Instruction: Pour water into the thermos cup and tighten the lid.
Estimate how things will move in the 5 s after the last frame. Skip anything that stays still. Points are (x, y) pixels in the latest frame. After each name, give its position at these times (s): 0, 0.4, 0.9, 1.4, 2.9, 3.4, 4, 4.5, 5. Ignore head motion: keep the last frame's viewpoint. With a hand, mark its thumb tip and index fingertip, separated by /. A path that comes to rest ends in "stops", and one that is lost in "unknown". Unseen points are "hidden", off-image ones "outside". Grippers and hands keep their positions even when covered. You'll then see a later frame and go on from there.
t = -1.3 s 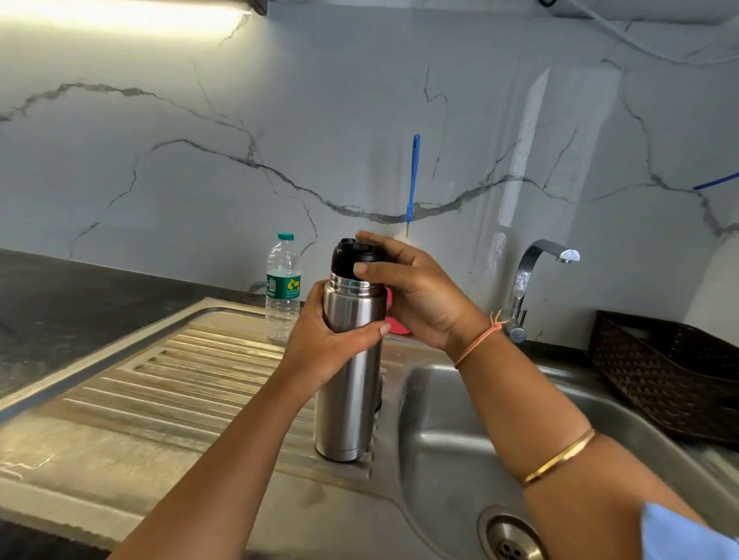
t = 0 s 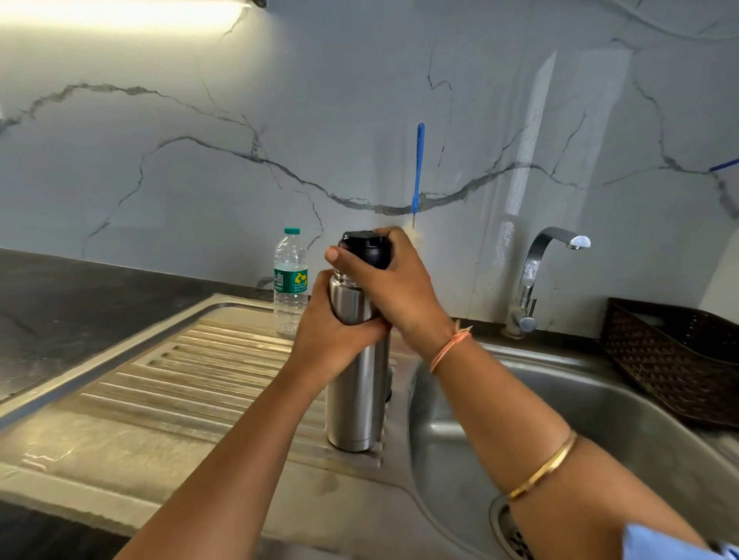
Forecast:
left hand: (399, 321)/(367, 271) (398, 320)/(363, 278) (393, 323)/(363, 278) (393, 323)/(358, 278) (397, 319)/(360, 275) (394, 317)/(355, 271) (390, 319)/(358, 277) (388, 319)/(354, 276) (397, 319)/(350, 270)
right hand: (327, 249)/(352, 236) (324, 251)/(345, 244) (327, 261)/(339, 255) (383, 267)/(365, 282) (338, 266)/(367, 210) (330, 268)/(383, 212) (337, 277)/(372, 234) (324, 265)/(379, 233) (316, 259)/(373, 236)

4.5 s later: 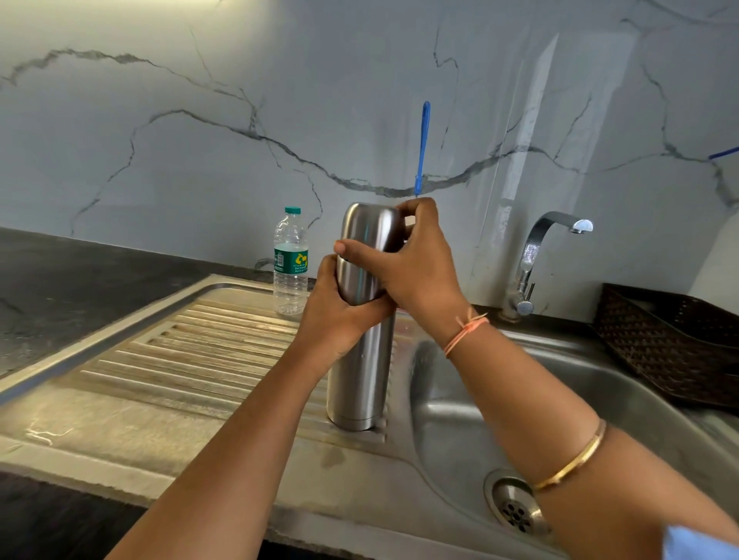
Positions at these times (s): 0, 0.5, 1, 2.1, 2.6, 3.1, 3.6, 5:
stainless steel thermos body: (361, 344) (363, 343) (364, 343) (361, 342) (363, 344) (365, 346) (365, 347) (374, 303)
steel thermos cup lid: (372, 232) (371, 231) (374, 232) (371, 232) (373, 233) (375, 235) (374, 234) (382, 215)
left hand: (395, 297)/(362, 253) (404, 297)/(358, 248) (408, 300)/(365, 254) (400, 296)/(362, 255) (399, 298)/(367, 259) (407, 302)/(370, 260) (400, 311)/(367, 260) (396, 306)/(380, 247)
right hand: (335, 241)/(389, 210) (326, 235)/(383, 213) (401, 235)/(399, 212) (348, 235)/(363, 180) (347, 244)/(360, 202) (343, 238)/(361, 216) (344, 241)/(363, 216) (349, 236)/(388, 209)

